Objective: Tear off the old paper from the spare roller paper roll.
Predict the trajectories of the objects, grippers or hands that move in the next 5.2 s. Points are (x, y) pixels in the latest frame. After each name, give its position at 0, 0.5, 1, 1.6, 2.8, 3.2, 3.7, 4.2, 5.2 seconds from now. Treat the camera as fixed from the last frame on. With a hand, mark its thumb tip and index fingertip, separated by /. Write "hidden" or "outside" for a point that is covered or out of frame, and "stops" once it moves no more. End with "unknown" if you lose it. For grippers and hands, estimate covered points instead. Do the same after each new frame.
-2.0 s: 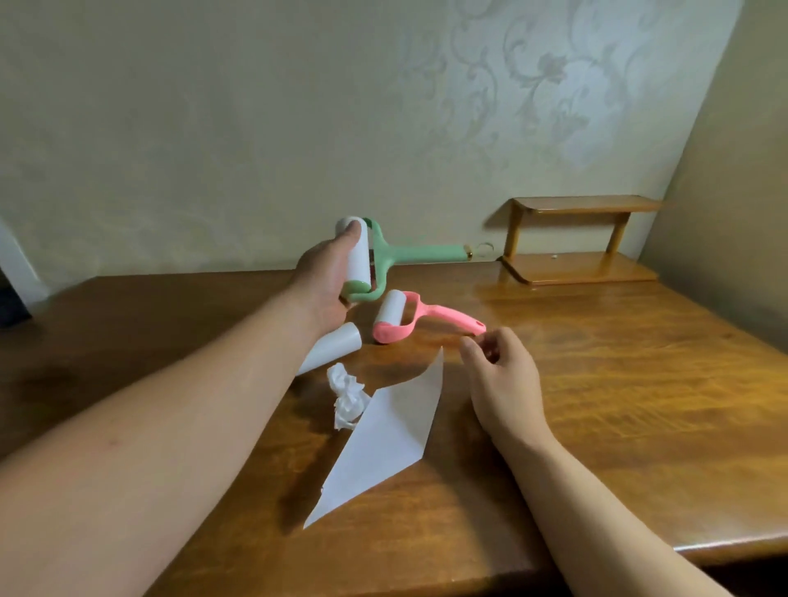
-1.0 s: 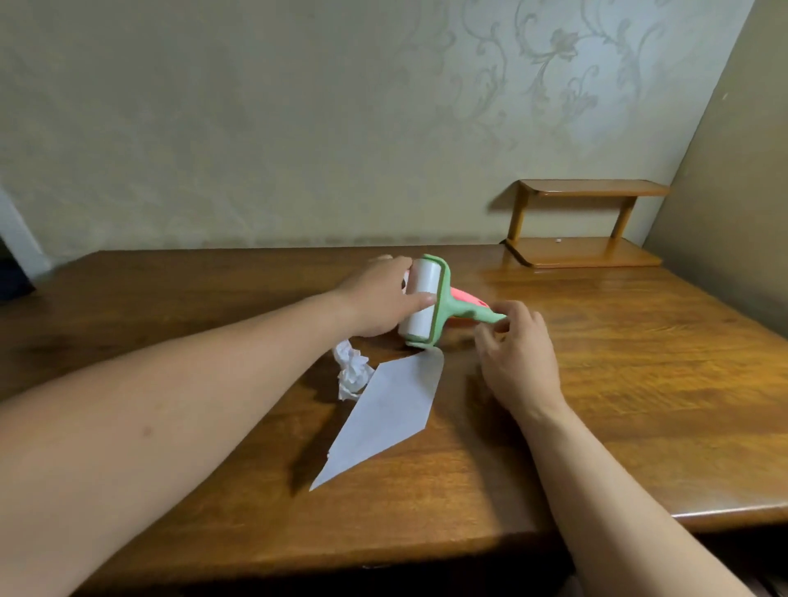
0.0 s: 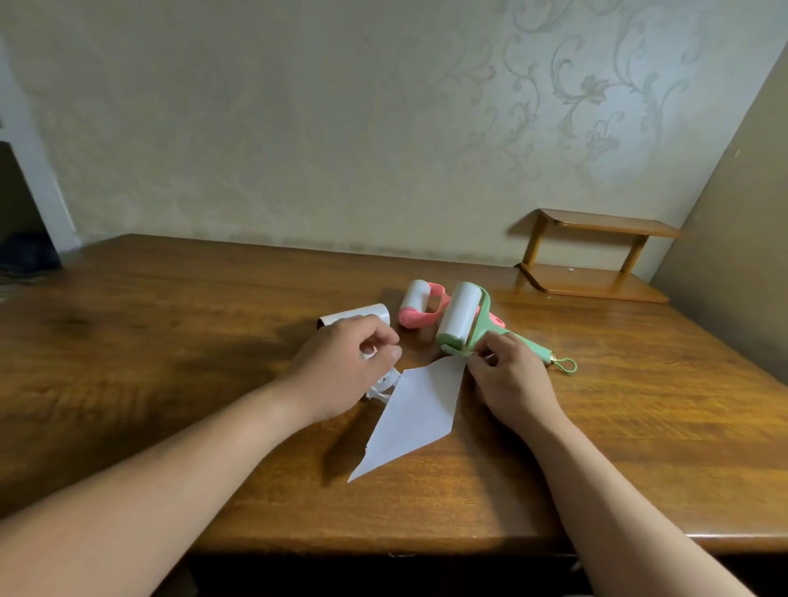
spare white paper roll: (355, 316) (355, 316) (355, 316) (351, 321) (375, 263) (380, 267) (384, 274) (395, 265) (388, 281)
pointed white adhesive sheet: (415, 411) (396, 399) (396, 402) (397, 398) stops
crumpled white paper: (384, 384) (371, 369) (373, 369) hidden (335, 382) stops
left hand: (394, 346)/(398, 343) (383, 375)/(391, 354) (388, 365)/(371, 374) (378, 350)/(372, 364) (349, 245)/(361, 294) (363, 255)/(372, 272) (392, 304)/(366, 261) (383, 285)/(375, 271) (354, 261)/(364, 269)
right hand: (474, 358)/(476, 365) (387, 346)/(391, 353) (401, 357)/(393, 357) (363, 324)/(350, 297) (403, 265)/(396, 251) (401, 267)/(389, 256) (398, 273)/(381, 263) (413, 276)/(398, 260) (378, 279)/(373, 244)

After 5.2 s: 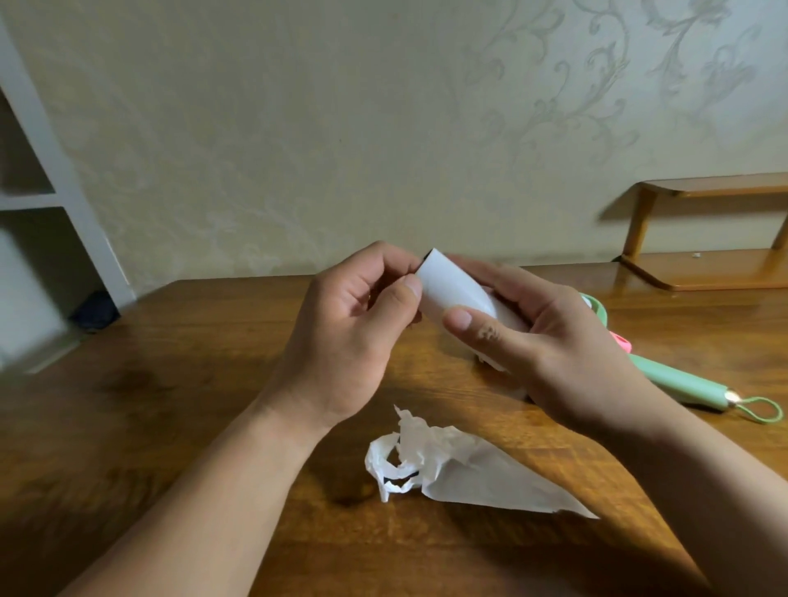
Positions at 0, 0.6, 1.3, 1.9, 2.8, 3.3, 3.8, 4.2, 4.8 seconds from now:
spare white paper roll: (465, 305) (467, 307) (465, 308) (452, 312) (452, 346) (461, 327) (459, 314) (459, 315) (464, 328)
left hand: (411, 281)/(426, 291) (407, 275)/(417, 312) (405, 278)/(412, 315) (409, 265)/(425, 293) (388, 273)/(409, 301) (385, 281)/(392, 278) (390, 261)/(418, 303) (403, 285)/(408, 305) (449, 286)/(419, 312)
right hand: (451, 305)/(436, 253) (440, 324)/(435, 262) (441, 328)/(436, 257) (439, 334)/(422, 274) (451, 356)/(418, 328) (442, 343)/(442, 301) (439, 334)/(453, 267) (440, 342)/(453, 268) (444, 329)/(428, 307)

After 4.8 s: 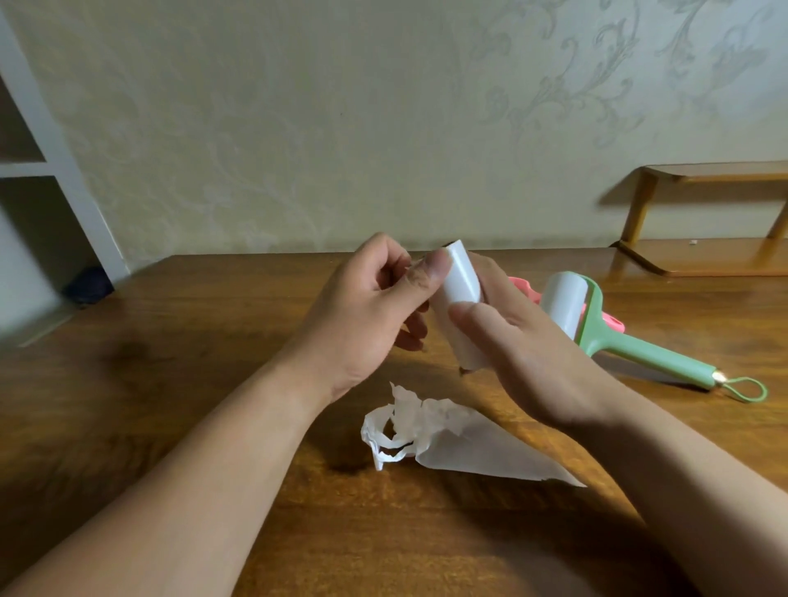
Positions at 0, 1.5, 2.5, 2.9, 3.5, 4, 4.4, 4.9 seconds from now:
spare white paper roll: (463, 302) (485, 298) (512, 292) (525, 282) (537, 275) (544, 265) (507, 277) (446, 348)
white adhesive paper strip: hidden (424, 296) (424, 306) (420, 301) (425, 298) (414, 293) (370, 289) (406, 277)
left hand: (450, 257)/(418, 287) (446, 303)/(436, 295) (403, 283)/(369, 281) (392, 277)/(384, 275) (390, 281)/(376, 271) (377, 276)/(370, 265) (327, 240)/(338, 256) (351, 231)/(366, 241)
right hand: (443, 301)/(428, 280) (477, 263)/(444, 283) (492, 250)/(474, 283) (509, 254)/(491, 277) (503, 245)/(500, 277) (523, 231)/(518, 259) (497, 274)/(513, 269) (467, 303)/(463, 251)

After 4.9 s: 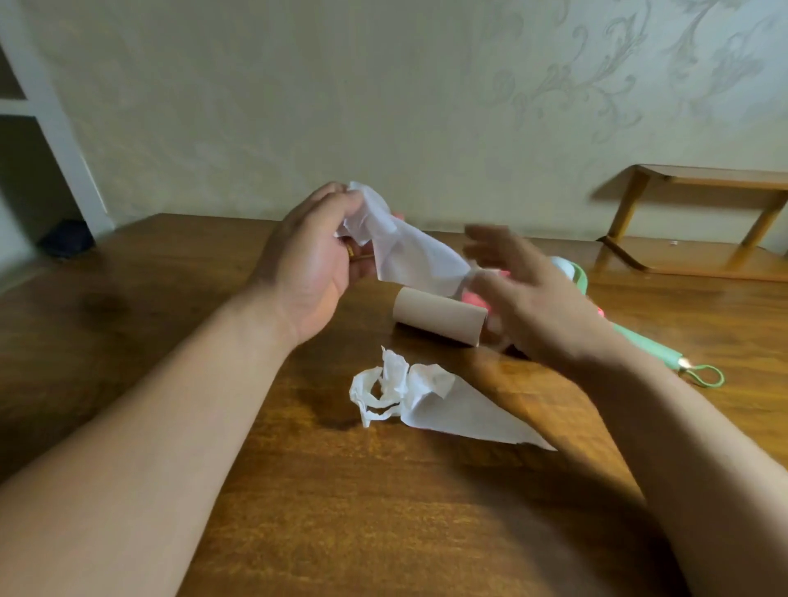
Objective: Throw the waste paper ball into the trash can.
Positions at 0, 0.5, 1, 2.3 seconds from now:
pointed white adhesive sheet: (465, 411) (465, 411) (426, 381) hidden
crumpled white paper: (382, 388) (382, 388) (412, 373) hidden
white adhesive paper strip: (404, 249) (401, 349) (405, 361) outside
left hand: (354, 199)/(368, 209) (398, 304)/(393, 351) (423, 369)/(415, 316) outside
right hand: (461, 278)/(460, 230) (411, 365)/(413, 344) (432, 376)/(445, 402) outside

